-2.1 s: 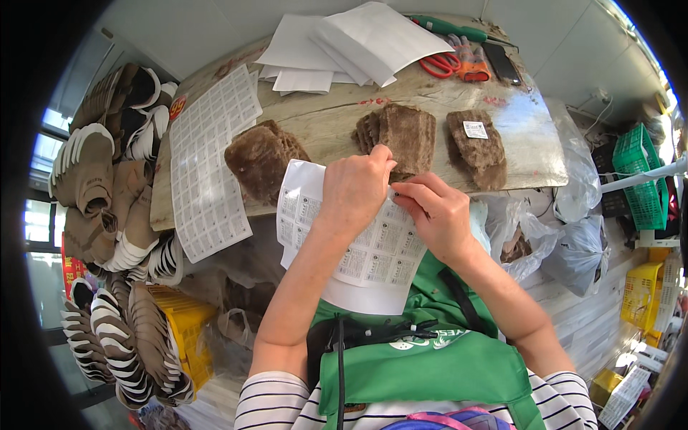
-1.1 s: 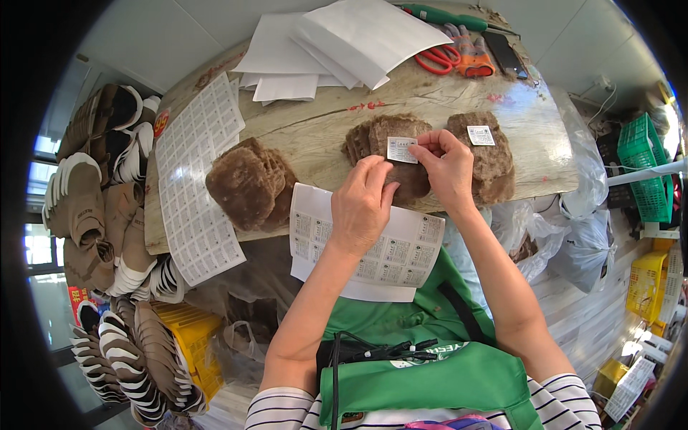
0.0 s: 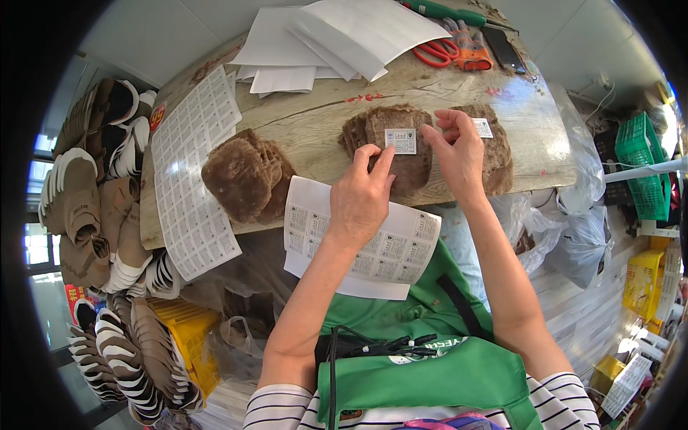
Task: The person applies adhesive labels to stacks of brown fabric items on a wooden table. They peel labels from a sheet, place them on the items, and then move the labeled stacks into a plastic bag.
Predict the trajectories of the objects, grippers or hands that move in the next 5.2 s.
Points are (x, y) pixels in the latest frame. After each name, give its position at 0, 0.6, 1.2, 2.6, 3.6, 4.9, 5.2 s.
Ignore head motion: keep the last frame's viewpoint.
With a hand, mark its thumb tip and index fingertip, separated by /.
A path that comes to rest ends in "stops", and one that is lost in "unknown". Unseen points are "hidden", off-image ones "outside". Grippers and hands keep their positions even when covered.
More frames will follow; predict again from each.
white label backing sheet: (361, 243) (364, 248) (396, 277) (362, 272) (347, 240) (352, 257) (361, 262)
brown plush fabric piece: (400, 148) (401, 146) (414, 161) (486, 149) (486, 149) hidden hidden
brown plush fabric piece: hidden hidden hidden (391, 144) (391, 144) (456, 123) (489, 145)
small white printed label: (401, 141) (403, 140) (415, 155) (489, 142) (489, 142) hidden hidden
small white printed label: hidden hidden hidden hidden (396, 137) (462, 116) (494, 139)
left hand: (389, 179)/(392, 149) (390, 181)/(393, 155) (411, 178)/(376, 145) (398, 190)/(391, 191) (392, 175)/(388, 154) (395, 190)/(392, 173) (396, 182)/(392, 177)
right hand: (423, 129)/(439, 119) (419, 128)/(431, 123) (422, 153)/(421, 145) (417, 220)/(418, 215) (406, 133)/(409, 126) (469, 106)/(470, 92) (470, 172)/(482, 134)

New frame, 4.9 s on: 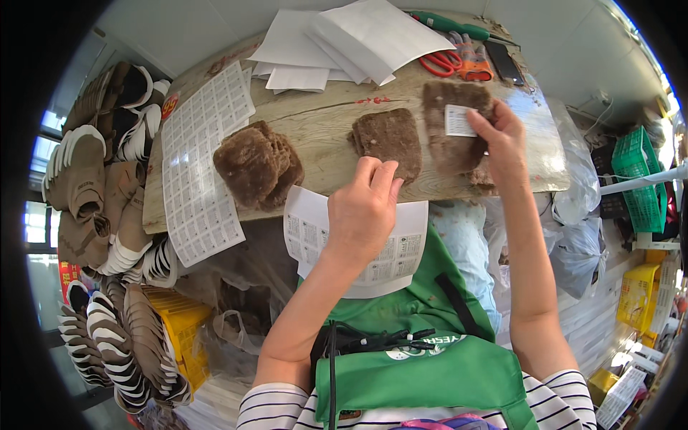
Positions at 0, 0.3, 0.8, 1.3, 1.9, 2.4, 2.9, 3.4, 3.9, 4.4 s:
white label backing sheet: (355, 243) (363, 247) (390, 235) (377, 232) (358, 270) (374, 243) (371, 231) (365, 243) stops
brown plush fabric piece: (456, 127) (486, 148) stops
small white printed label: (461, 120) (490, 142) stops
small white printed label: hidden hidden hidden hidden hidden hidden (388, 186) (424, 141) (392, 140) (392, 142)
left hand: (398, 182)/(395, 166) (399, 175)/(395, 170) (304, 189)/(298, 180) (314, 221)/(305, 207) (359, 191)/(337, 192) (374, 171)/(365, 181) (361, 156)/(356, 173) (381, 166)/(376, 158) (383, 171)/(379, 154) (383, 172)/(384, 152)
right hand: (468, 110)/(470, 98) (468, 170)/(479, 136) (475, 202)/(475, 187) (457, 218)/(464, 194) (375, 220)/(381, 216) (402, 177)/(410, 172) (401, 181)/(406, 176) (435, 137)/(442, 136) (401, 134)/(410, 130) (398, 138)/(411, 129)

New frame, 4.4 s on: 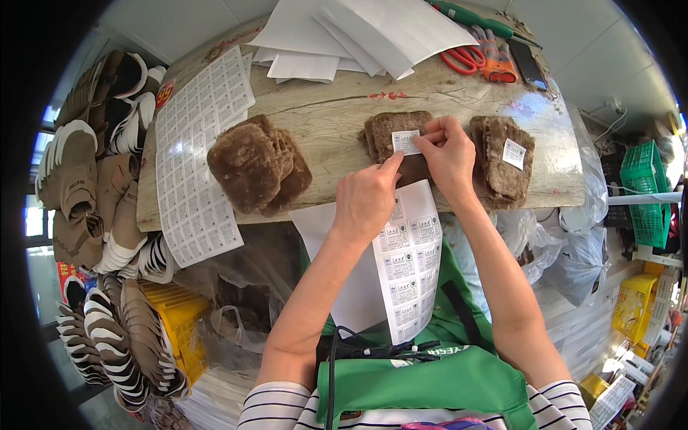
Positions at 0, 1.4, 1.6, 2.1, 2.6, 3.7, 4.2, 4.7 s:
small white printed label: (406, 142) (512, 146) stops
left hand: (396, 177)/(399, 155) (387, 153)/(368, 155) (413, 169)/(374, 187) (387, 170)/(376, 181) (391, 180)/(390, 171) (391, 186)/(390, 158) stops
right hand: (414, 139)/(429, 130) (414, 226)/(414, 202) (411, 214)/(411, 189) (413, 209)/(422, 208) (413, 138)/(418, 134) (402, 147)/(424, 121) (418, 129)/(428, 118) (416, 132)/(417, 116)

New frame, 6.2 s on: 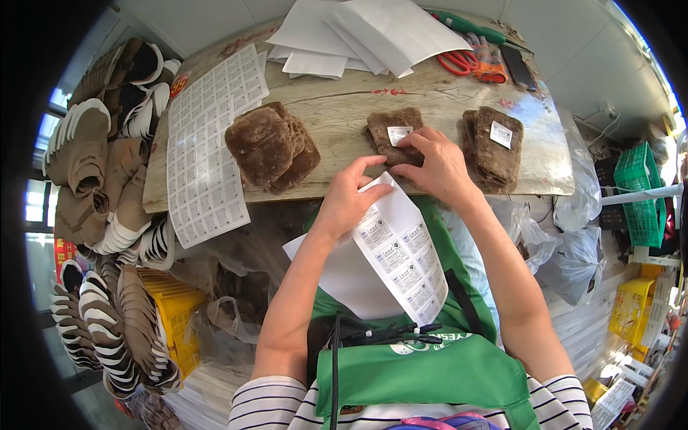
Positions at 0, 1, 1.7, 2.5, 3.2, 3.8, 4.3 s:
white label backing sheet: (376, 250) (378, 250) (380, 252) (376, 252) (375, 253) (364, 237) (352, 244)
brown plush fabric piece: (396, 135) (395, 134) (522, 87) (507, 133) stops
brown plush fabric piece: hidden hidden (397, 140) (396, 127) (439, 105) (391, 151) (391, 151)
small white printed label: (400, 135) (399, 134) (451, 128) (511, 127) stops
left hand: (391, 189)/(386, 160) (386, 186)/(381, 156) (390, 186)/(385, 161) (386, 190)/(380, 164) (380, 192)/(374, 167) (369, 153)/(346, 156) (368, 148)/(336, 148)
right hand: (399, 168)/(404, 146) (405, 164)/(407, 152) (552, 98)/(552, 100) (405, 151)/(411, 144) (453, 113)/(450, 110) (398, 226)/(406, 194) (392, 207)/(392, 187)

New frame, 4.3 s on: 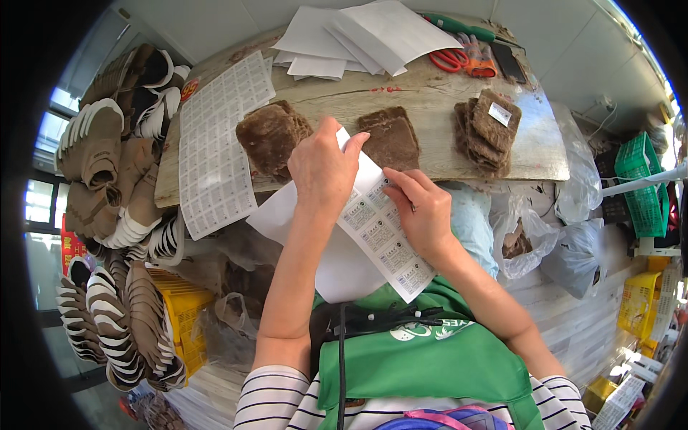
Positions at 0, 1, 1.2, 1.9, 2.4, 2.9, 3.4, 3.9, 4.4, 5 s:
white label backing sheet: (353, 224) (355, 223) (355, 224) (348, 246) (351, 244) (352, 244) (350, 246) (352, 235) (355, 216) (348, 227)
brown plush fabric piece: (389, 138) (389, 138) (389, 138) (389, 138) (389, 138) (389, 138) (389, 143) (449, 118) (497, 125) (497, 125)
small white printed label: hidden hidden hidden (415, 150) (394, 149) (391, 148) (393, 149) (453, 113) (502, 120) (502, 120)
left hand: (365, 136)/(337, 137) (367, 141)/(343, 151) (366, 142)/(343, 152) (385, 172)/(379, 155) (389, 182)/(386, 164) (389, 182)/(386, 154) (386, 184)/(379, 150) (378, 159)/(360, 165) (343, 125)/(329, 135) (392, 162)/(369, 172)
right hand: (389, 188)/(388, 170) (390, 188)/(392, 182) (389, 187)/(391, 179) (427, 145)/(430, 143) (401, 146)/(404, 140) (398, 147)/(403, 140) (395, 148)/(415, 124) (464, 103)/(463, 102) (393, 216)/(403, 181) (396, 194)/(392, 181)

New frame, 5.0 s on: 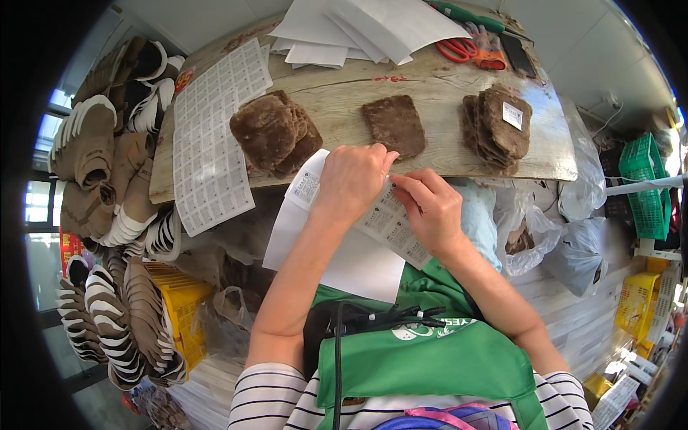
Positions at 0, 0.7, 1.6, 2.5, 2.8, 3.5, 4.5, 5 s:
white label backing sheet: (349, 226) (356, 223) (357, 223) (358, 225) (366, 227) (348, 226) (357, 217) (357, 216)
brown plush fabric piece: (393, 127) (393, 127) (393, 127) (448, 105) (506, 118) stops
small white printed label: hidden (402, 121) (396, 123) (450, 96) (510, 109) stops
left hand: (396, 157)/(372, 168) (394, 153)/(388, 139) (392, 156)/(391, 135) (385, 150)/(381, 150) (392, 153)/(383, 155) (400, 160)/(393, 156) (396, 151)/(392, 139) (397, 153)/(392, 123)
right hand: (400, 191)/(396, 177) (413, 119)/(415, 112) (398, 122)/(408, 111) (461, 87)/(472, 79) (529, 104)/(543, 91) (406, 199)/(405, 183) (407, 113)/(412, 110) (405, 112)/(410, 109)

